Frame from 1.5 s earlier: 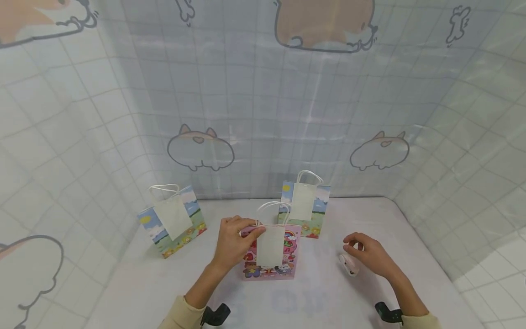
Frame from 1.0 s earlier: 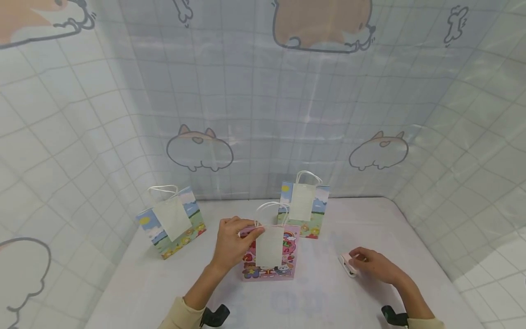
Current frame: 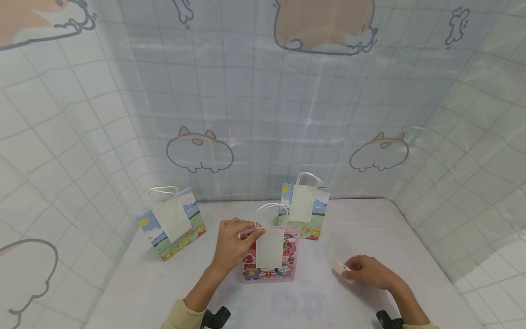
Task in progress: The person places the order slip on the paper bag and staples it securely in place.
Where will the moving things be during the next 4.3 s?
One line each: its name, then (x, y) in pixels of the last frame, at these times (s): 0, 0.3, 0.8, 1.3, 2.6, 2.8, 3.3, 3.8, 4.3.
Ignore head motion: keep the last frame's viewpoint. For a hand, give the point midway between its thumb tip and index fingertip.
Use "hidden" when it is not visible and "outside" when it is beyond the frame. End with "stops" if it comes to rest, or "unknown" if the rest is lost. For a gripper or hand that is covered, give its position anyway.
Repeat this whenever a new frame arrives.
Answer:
small pink and white stapler: (344, 271) (343, 272) (337, 263) (317, 227) (277, 207) (273, 213) (273, 216) (273, 218) (272, 221)
right hand: (338, 274) (338, 274) (330, 266) (312, 231) (270, 214) (266, 218) (266, 222) (265, 224) (264, 227)

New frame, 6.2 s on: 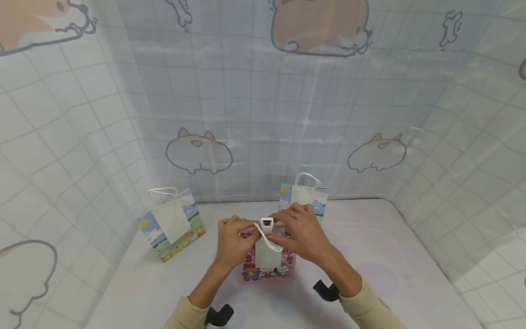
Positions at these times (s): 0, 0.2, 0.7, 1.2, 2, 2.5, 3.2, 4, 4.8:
small pink and white stapler: (267, 226) (267, 226) (272, 219) (274, 217) (273, 221) (272, 219) (272, 215) stops
right hand: (261, 232) (261, 232) (264, 228) (267, 224) (265, 229) (264, 228) (266, 223) stops

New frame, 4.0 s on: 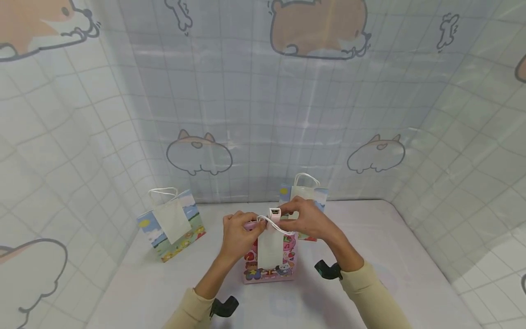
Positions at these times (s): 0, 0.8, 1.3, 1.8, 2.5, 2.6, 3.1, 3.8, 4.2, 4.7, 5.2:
small pink and white stapler: (275, 217) (272, 215) (274, 212) (279, 217) (272, 215) (273, 214) (307, 185) (292, 221) stops
right hand: (267, 224) (265, 223) (266, 218) (273, 222) (265, 222) (266, 220) (298, 191) (282, 221) (284, 222) (283, 226) (283, 228)

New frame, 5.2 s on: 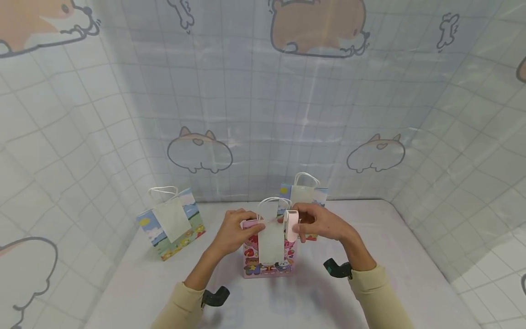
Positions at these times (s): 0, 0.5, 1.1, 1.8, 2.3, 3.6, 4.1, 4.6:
small pink and white stapler: (292, 225) (297, 219) (283, 191) (268, 211) (269, 214) stops
right hand: (283, 227) (289, 219) (279, 196) (262, 214) (263, 218) stops

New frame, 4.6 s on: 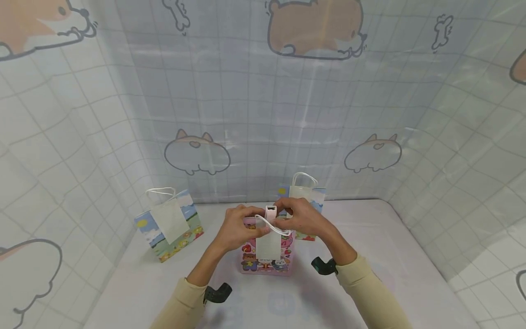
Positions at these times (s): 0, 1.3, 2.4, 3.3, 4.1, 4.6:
small pink and white stapler: (270, 216) (271, 219) (270, 221) (270, 221) (277, 213) (297, 214)
pink cartoon paper bag with white order slip: (267, 247) (267, 248) (266, 250) (266, 251) (263, 248) (245, 229)
left hand: (260, 224) (259, 226) (259, 228) (253, 230) (234, 239) (216, 223)
right hand: (264, 220) (264, 229) (263, 232) (263, 231) (267, 221) (287, 221)

